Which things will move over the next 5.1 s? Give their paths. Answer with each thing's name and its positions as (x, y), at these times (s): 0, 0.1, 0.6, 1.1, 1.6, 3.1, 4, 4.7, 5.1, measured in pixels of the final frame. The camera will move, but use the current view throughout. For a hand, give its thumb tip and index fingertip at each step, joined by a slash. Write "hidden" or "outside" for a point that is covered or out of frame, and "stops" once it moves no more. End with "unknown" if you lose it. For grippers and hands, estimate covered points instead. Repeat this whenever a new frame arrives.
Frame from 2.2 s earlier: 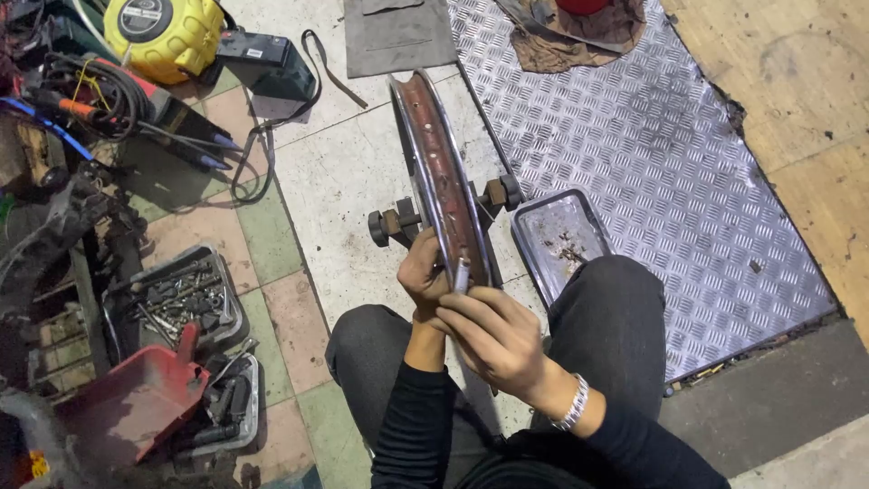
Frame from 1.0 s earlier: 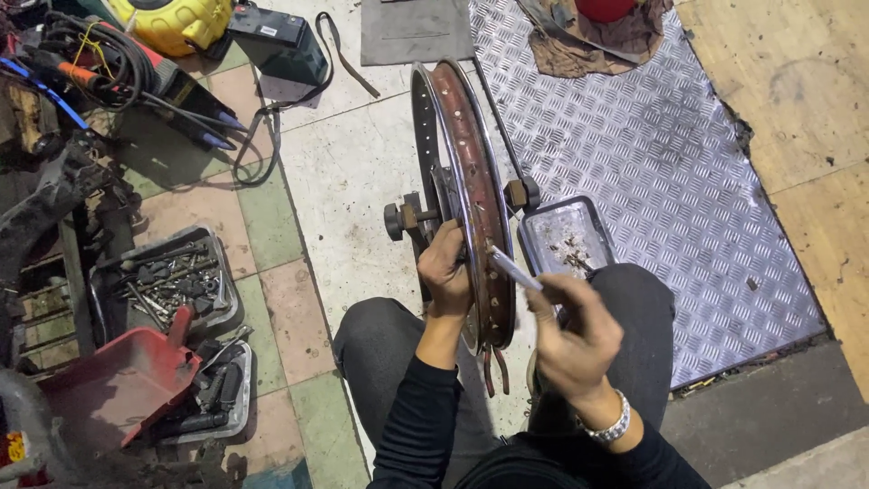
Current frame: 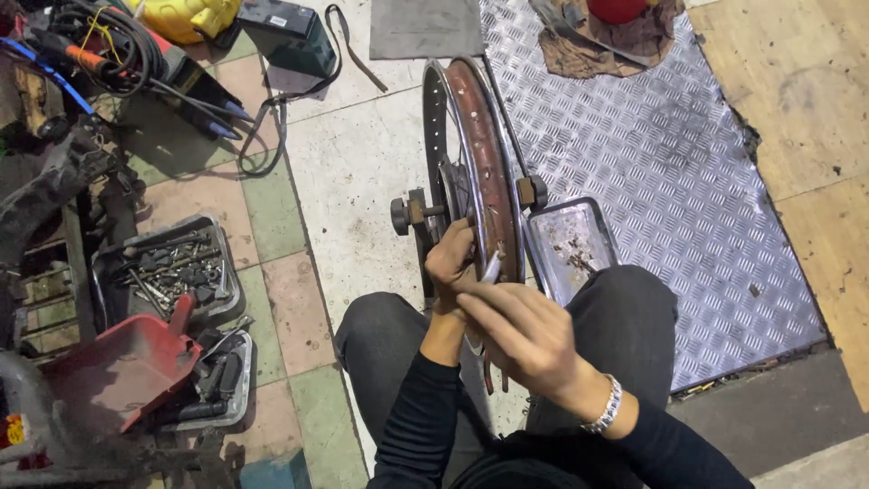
silver spoke wrench: (490, 270) (499, 270) (522, 233) (487, 265) (516, 235) hidden hidden hidden hidden
rusty spoked wheel rim: (475, 197) (475, 198) (474, 203) (472, 196) (475, 200) (497, 195) (537, 181) stops
right hand: (469, 308)/(456, 298) (493, 307)/(480, 296) (546, 213)/(565, 191) (464, 300)/(451, 297) (534, 218)/(547, 191) (474, 220)/(474, 230) (480, 213)/(481, 230) stops

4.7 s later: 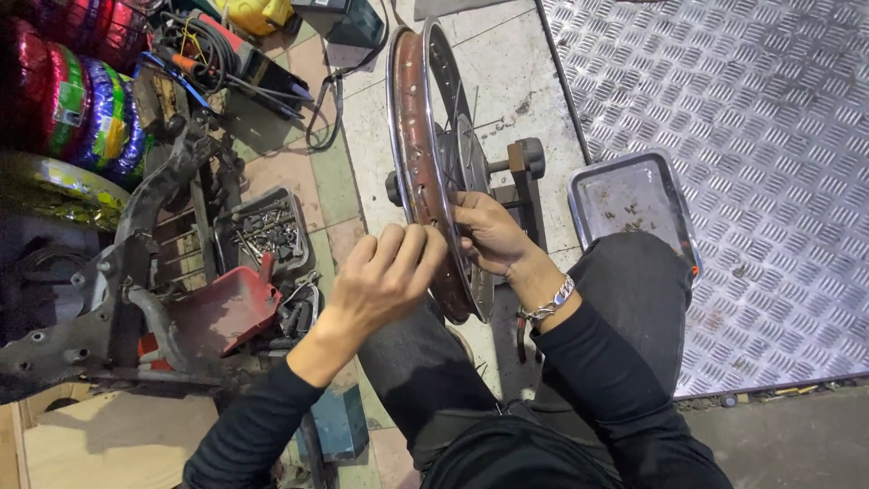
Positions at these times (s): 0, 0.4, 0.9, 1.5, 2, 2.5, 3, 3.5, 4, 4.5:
silver spoke wrench: hidden hidden hidden hidden hidden (648, 225) (496, 271) (535, 250) (519, 254) (497, 259)
rusty spoked wheel rim: (437, 174) (432, 174) (436, 176) (434, 182) (460, 171) (460, 171) (413, 188) (423, 182) (440, 179) (433, 178)
left hand: (431, 234)/(423, 233) (433, 230)/(409, 230) (434, 239)/(415, 240) (426, 239)/(404, 257) (595, 254)/(589, 249) (596, 323)/(597, 314) (449, 282)/(440, 231) (443, 261)/(446, 229) (448, 228)/(453, 214) (454, 217)/(455, 220)
right hand: (439, 196)/(441, 211) (437, 201)/(439, 215) (437, 201)/(438, 215) (441, 201)/(441, 215) (641, 199)/(631, 177) (669, 194)/(655, 170) (513, 277)/(509, 256) (537, 265)/(533, 267) (506, 277)/(492, 279) (499, 271)/(505, 261)

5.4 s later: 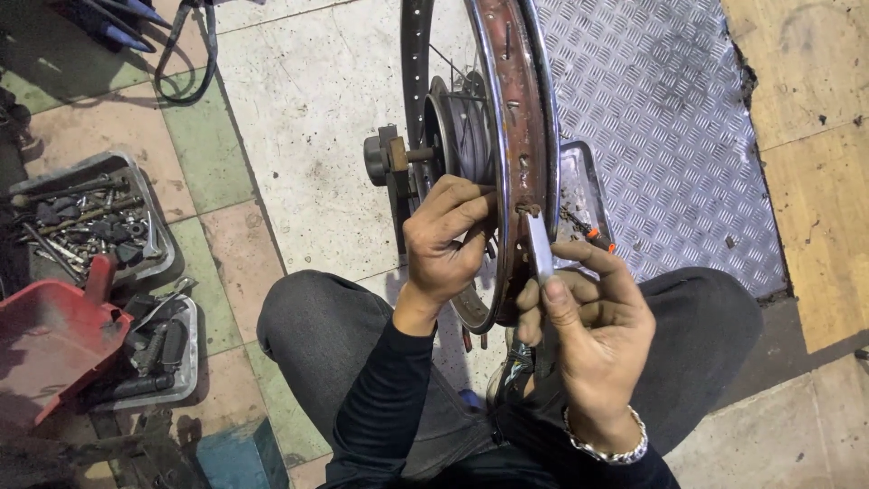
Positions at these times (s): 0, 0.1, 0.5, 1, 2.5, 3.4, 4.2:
silver spoke wrench: (540, 247) (533, 249) (513, 242) (525, 239) (566, 202) (548, 229) (548, 187)
left hand: (485, 222)/(505, 197) (486, 220)/(505, 198) (478, 219)/(498, 194) (483, 212)/(497, 189) (485, 215)/(500, 189) (495, 207)/(504, 211) (496, 211)/(507, 220)
right hand: (547, 286)/(560, 247) (527, 294)/(546, 248) (499, 288)/(542, 225) (530, 283)/(540, 246) (621, 197)/(619, 192) (575, 255)/(583, 236) (603, 169)/(607, 156)

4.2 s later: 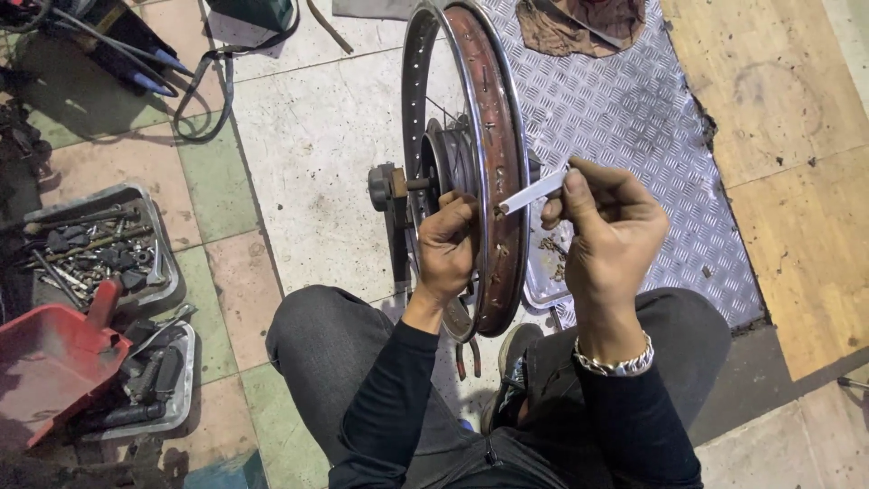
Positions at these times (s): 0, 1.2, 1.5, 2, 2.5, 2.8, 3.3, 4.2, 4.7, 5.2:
silver spoke wrench: (532, 193) (501, 187) (503, 194) (506, 207) (509, 200) (508, 205) (501, 249) (536, 185) (507, 229) (527, 207)
rusty spoked wheel rim: (468, 170) (474, 193) (480, 205) (506, 205) (477, 176) (481, 168) (496, 161) (507, 165) (510, 157) (479, 160)
left hand: (491, 218)/(500, 226) (481, 230)/(482, 211) (468, 233)/(477, 206) (492, 203)/(482, 158) (508, 156)/(498, 151) (489, 168)/(479, 170) (503, 282)/(507, 277) (549, 123)/(518, 139) (483, 263)/(500, 243) (589, 224)/(600, 207)
right hand: (575, 175)/(578, 165) (515, 143)/(520, 146) (476, 186)/(471, 159) (499, 181)/(490, 165) (501, 245)/(486, 222) (503, 230)/(490, 216) (519, 220)/(506, 212) (514, 214)/(516, 224) (520, 212)/(515, 215) (491, 239)/(495, 235)

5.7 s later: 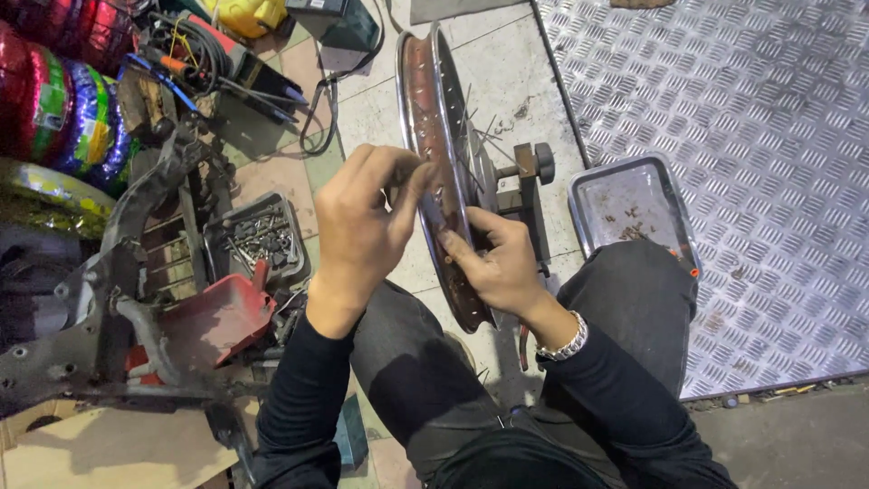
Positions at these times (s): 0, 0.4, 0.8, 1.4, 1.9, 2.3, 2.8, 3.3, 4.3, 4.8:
silver spoke wrench: (430, 211) (416, 223) (454, 255) (444, 247) (434, 226) (426, 208) (436, 256) (441, 255) (452, 252) (428, 213)
left hand: (431, 162)/(420, 170) (388, 200)/(388, 211) (460, 291)/(461, 284) (459, 282)/(466, 266) (482, 176)/(483, 169) (421, 160)/(405, 169) (428, 292)/(432, 282) (476, 190)/(475, 176) (468, 284)/(487, 272) (419, 158)/(408, 170)
right hand: (443, 236)/(443, 230) (439, 233)/(439, 228) (440, 226)/(439, 226) (439, 231)/(436, 230) (451, 243)/(454, 246) (440, 232)/(440, 231) (438, 232)/(438, 230) (448, 243)/(458, 254) (444, 258)/(436, 218) (437, 235)/(440, 237)

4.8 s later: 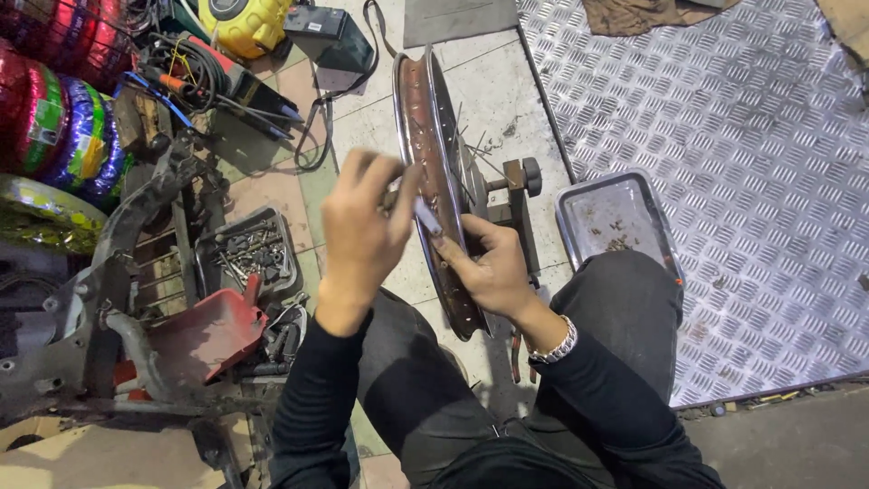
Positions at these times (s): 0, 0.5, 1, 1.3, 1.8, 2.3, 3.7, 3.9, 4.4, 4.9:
silver spoke wrench: (426, 217) (435, 259) (418, 219) (397, 234) (417, 253) hidden (411, 250) (421, 257) (423, 259) (425, 262)
left hand: (418, 165)/(406, 176) (448, 289)/(449, 274) (416, 164)/(396, 183) (413, 296)/(419, 274) (402, 292)/(401, 265) (488, 188)/(476, 189) (392, 264)/(387, 251) (410, 289)/(410, 278) (448, 164)/(436, 163) (426, 291)/(424, 284)
right hand: (434, 239)/(437, 241) (433, 238)/(429, 242) (431, 242)/(433, 242) (425, 238)/(427, 236) (435, 247)/(430, 231) (444, 252)/(450, 262) (431, 238)/(434, 240) (430, 241)/(432, 241) (429, 243)/(430, 252) (427, 241)/(428, 238)

